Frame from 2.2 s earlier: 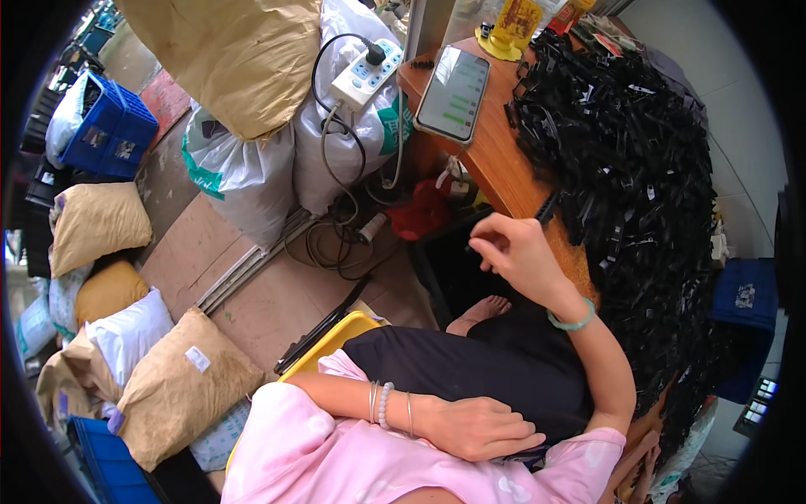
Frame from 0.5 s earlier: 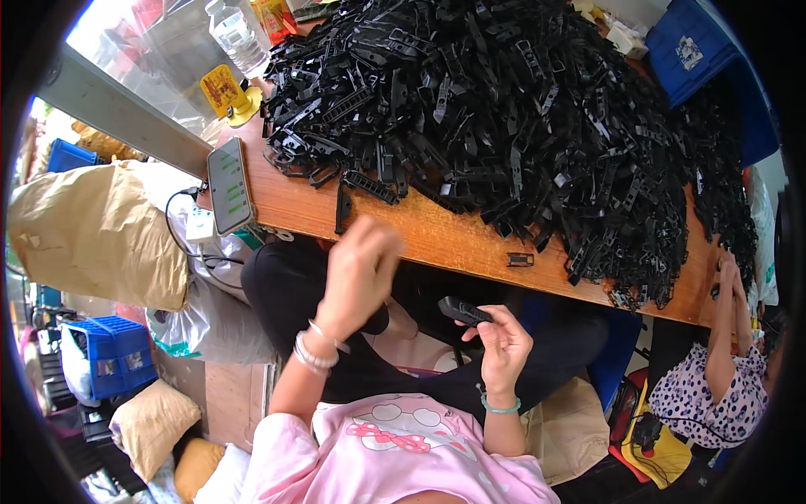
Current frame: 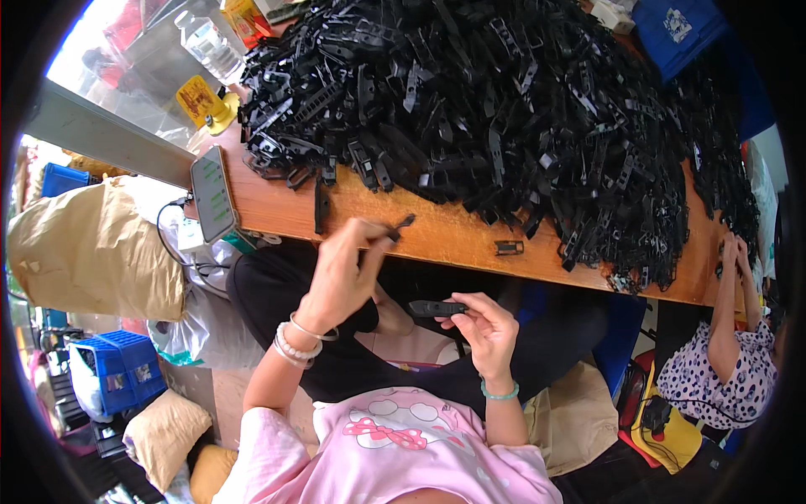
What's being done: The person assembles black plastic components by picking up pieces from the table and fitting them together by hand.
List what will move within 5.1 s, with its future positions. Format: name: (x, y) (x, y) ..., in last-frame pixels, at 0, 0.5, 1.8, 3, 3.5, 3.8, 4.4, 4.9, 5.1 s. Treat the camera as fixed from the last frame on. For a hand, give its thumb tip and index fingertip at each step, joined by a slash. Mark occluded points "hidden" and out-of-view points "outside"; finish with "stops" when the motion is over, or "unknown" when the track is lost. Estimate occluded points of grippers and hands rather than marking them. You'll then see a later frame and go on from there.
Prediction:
black ribbed plastic strip: (399, 228) (447, 301) hidden hidden hidden hidden hidden hidden hidden
black rectangular plastic frame: (509, 248) (509, 248) (509, 248) (457, 284) (508, 277) (496, 265) (463, 271) (437, 283) (423, 300)
long black plastic cover: (321, 205) (321, 205) (321, 205) (321, 205) (321, 205) (321, 205) (321, 205) (311, 201) (406, 272)
small black plastic clip: (300, 176) (300, 176) (293, 183) (450, 282) (500, 274) (489, 260) (451, 269) (426, 282) (416, 300)
black plastic lever: hidden hidden hidden hidden (449, 194) (469, 217) (447, 270) (426, 283) (412, 300)
left hand: (379, 241)/(382, 233) (430, 333)/(439, 291) (294, 182)/(293, 177) (443, 303)/(453, 269) (458, 213)/(461, 203) (449, 236)/(447, 230) (467, 284)/(455, 276) (316, 215)/(307, 219) (392, 274)/(400, 262)
right hand: (452, 315)/(451, 296) (453, 322)/(460, 280) (484, 299)/(483, 288) (461, 301)/(462, 287) (506, 293)/(505, 284) (499, 279)/(497, 271) (475, 279)/(477, 264) (452, 291)/(449, 276) (436, 305)/(435, 285)

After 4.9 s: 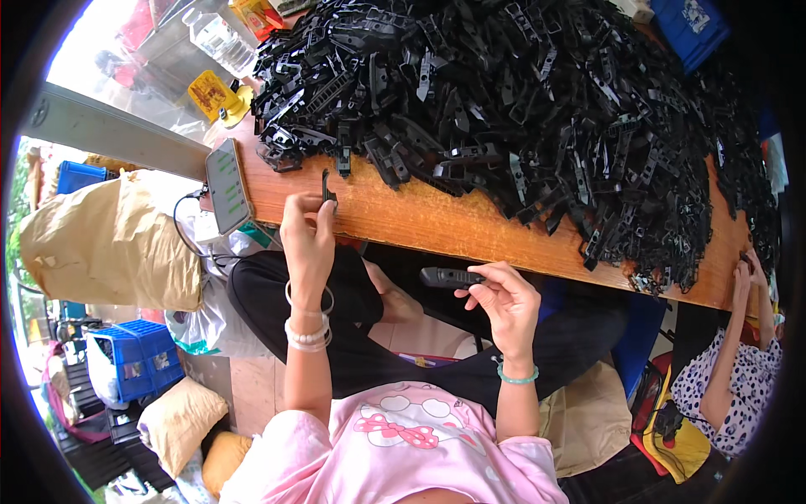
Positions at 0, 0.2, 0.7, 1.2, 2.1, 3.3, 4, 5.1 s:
black rectangular plastic frame: (453, 278) (438, 295) (453, 303) (455, 305) hidden hidden hidden hidden
long black plastic cover: (327, 193) (423, 266) (448, 297) (450, 300) hidden hidden hidden hidden
small black plastic clip: (442, 277) (431, 295) (446, 304) (447, 308) hidden hidden hidden hidden
black plastic lever: (443, 277) (428, 295) (446, 304) (448, 308) hidden hidden hidden hidden
small black plastic clip: hidden hidden hidden hidden (308, 163) (391, 235) (478, 265) (540, 286)
black rectangular plastic frame: hidden hidden hidden hidden hidden hidden (588, 243) (550, 292)
left hand: (333, 206)/(325, 210) (409, 268)/(417, 255) (446, 322)/(454, 282) (444, 320)/(456, 281) (315, 146)/(312, 140) (387, 237)/(386, 234) (474, 282)/(475, 250) (518, 221)/(517, 213)
right hand: (470, 287)/(467, 271) (452, 300)/(453, 280) (469, 301)/(473, 276) (463, 304)/(470, 281) (413, 282)/(412, 267) (534, 263)/(542, 254) (588, 257)/(596, 251) (549, 301)/(546, 293)

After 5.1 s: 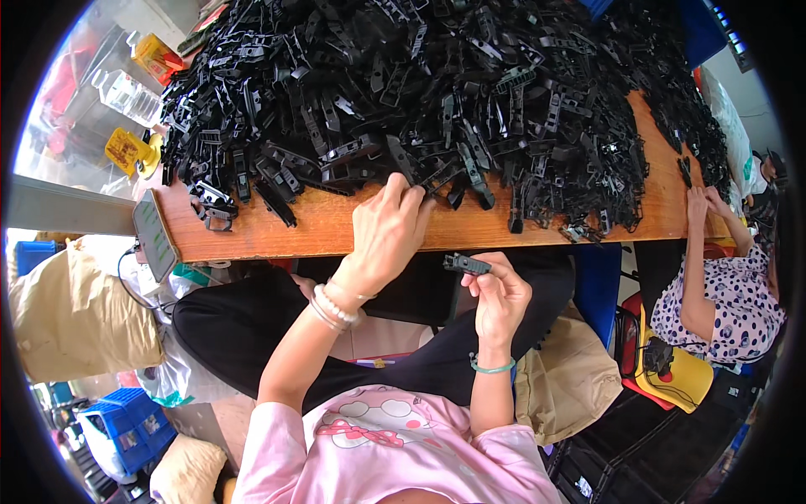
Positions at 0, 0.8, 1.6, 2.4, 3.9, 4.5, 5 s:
long black plastic cover: (276, 203) (276, 203) (332, 246) (367, 288) hidden hidden hidden
small black plastic clip: (461, 262) (409, 260) (368, 292) (375, 292) hidden hidden hidden
black rectangular plastic frame: (472, 266) (421, 261) (378, 289) (384, 288) hidden hidden hidden
black plastic lever: (422, 186) (399, 257) (361, 294) (371, 296) hidden hidden hidden
small black plastic clip: hidden hidden hidden hidden (287, 236) (346, 250) (401, 283)
black rectangular plastic frame: hidden hidden hidden hidden (553, 224) (546, 221) (547, 246)
left hand: (423, 203)/(420, 196) (418, 271)/(412, 259) (330, 256)/(328, 240) (378, 313)/(375, 271) (281, 249)/(282, 239) (336, 262)/(339, 256) (390, 279)/(396, 261)
right hand: (473, 276)/(469, 268) (425, 268)/(436, 256) (388, 291)/(382, 270) (397, 290)/(390, 267) (533, 221)/(553, 217) (548, 232)/(551, 222) (545, 256)/(544, 248)

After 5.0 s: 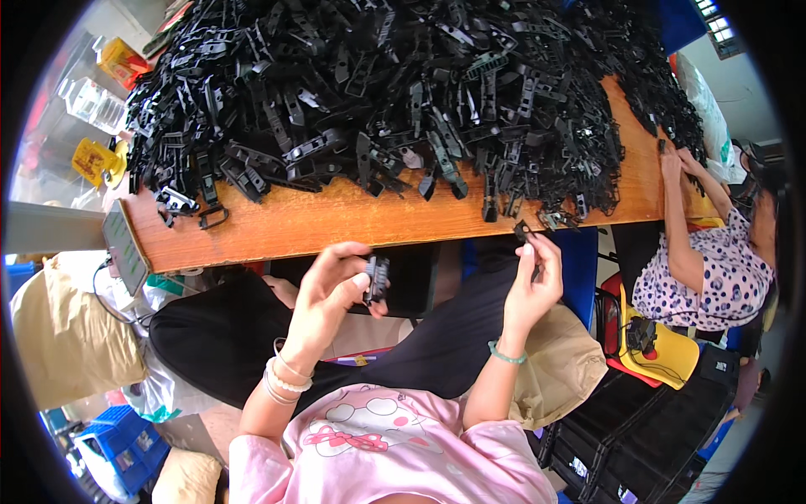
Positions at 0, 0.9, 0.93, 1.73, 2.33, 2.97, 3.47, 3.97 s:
small black plastic clip: (375, 280) (526, 264) (528, 258) (423, 264) (369, 271) (347, 281) stops
black rectangular plastic frame: (524, 233) (530, 268) (533, 262) (437, 271) (381, 270) (359, 279) stops
black plastic lever: (490, 202) (487, 190) (484, 185) (413, 259) (366, 268) (344, 280) stops
left hand: (363, 277)/(369, 257) (487, 218)/(483, 215) (482, 214)/(479, 211) (426, 264)/(428, 256) (201, 187)/(195, 190) (189, 205)/(190, 190) (185, 212)/(185, 198) (207, 219)/(201, 216)
right hand: (522, 243)/(521, 236) (536, 275)/(524, 272) (535, 271)/(525, 266) (438, 281)/(443, 279) (387, 274)/(382, 260) (364, 283)/(358, 270) (360, 280)/(354, 268) (358, 281)/(353, 269)

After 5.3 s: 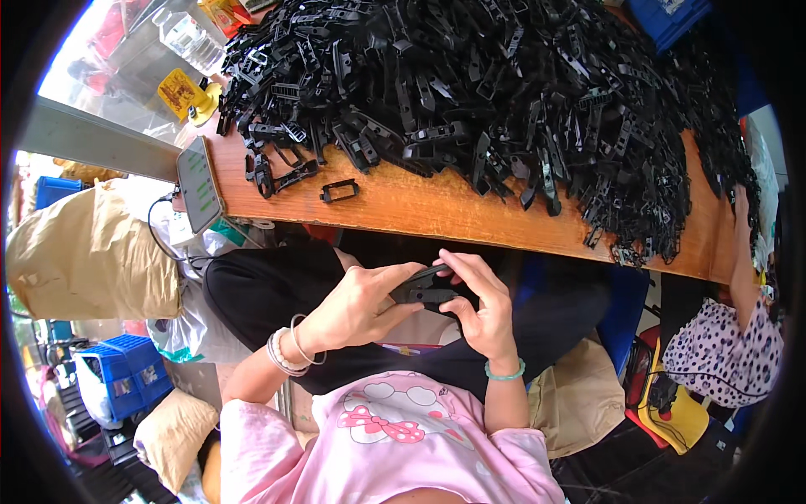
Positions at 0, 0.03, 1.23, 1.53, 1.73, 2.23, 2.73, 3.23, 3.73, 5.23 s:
black rectangular plastic frame: (339, 192) (339, 192) (451, 270) (431, 275) (441, 306) (435, 297) (466, 264) (428, 263) (419, 264) (423, 279)
thin black plastic loop: hidden hidden (543, 279) (479, 299) (450, 306) (438, 299) (473, 267) (437, 263) (429, 266) (434, 280)
black plastic lever: (295, 175) (295, 175) (295, 175) (295, 175) (295, 175) (295, 175) (304, 173) (404, 258) (406, 259) (414, 280)
left hand: (418, 310)/(423, 267) (419, 310)/(424, 269) (449, 291)/(457, 260) (421, 263)/(451, 234) (432, 271)/(463, 252) (420, 275)/(457, 250) (310, 191)/(309, 181) (398, 270)/(397, 259) (426, 277)/(420, 262) (417, 299)/(415, 256)
right hand: (437, 293)/(447, 257) (437, 293)/(445, 262) (548, 268)/(549, 258) (488, 283)/(485, 276) (461, 291)/(454, 282) (471, 270)/(455, 253) (473, 278)/(478, 272) (451, 262)/(440, 266) (433, 282)/(438, 280) (435, 287)/(440, 263)

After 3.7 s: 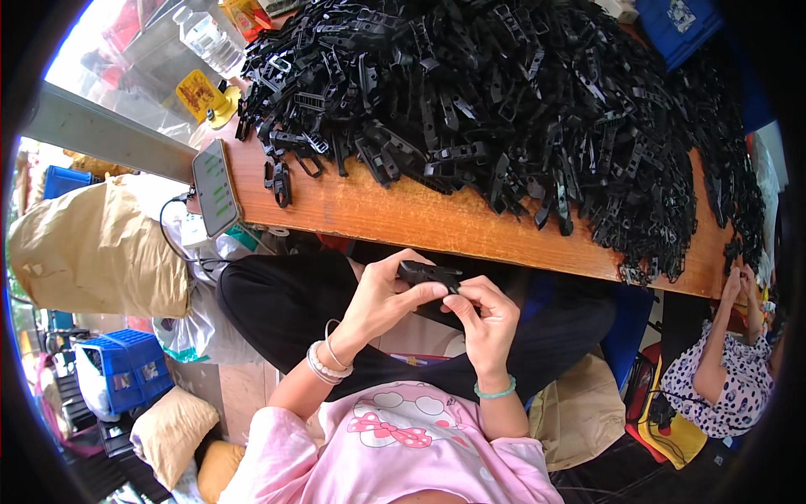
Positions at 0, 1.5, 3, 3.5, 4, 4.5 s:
black plastic lever: (422, 272) (430, 293) hidden hidden hidden hidden
small black plastic clip: (282, 186) (282, 186) (321, 190) (389, 226) (507, 282) (504, 283)
thin black plastic loop: hidden hidden hidden (593, 241) (521, 282) (502, 286)
left hand: (440, 290)/(434, 275) (431, 311)/(431, 270) (322, 186)/(304, 175) (384, 229)/(368, 213) (496, 298)/(501, 266) (491, 302)/(498, 269)
right hand: (446, 295)/(451, 294) (449, 300)/(455, 277) (573, 273)/(575, 263) (586, 244)/(601, 237) (532, 289)/(544, 278) (501, 301)/(500, 288)

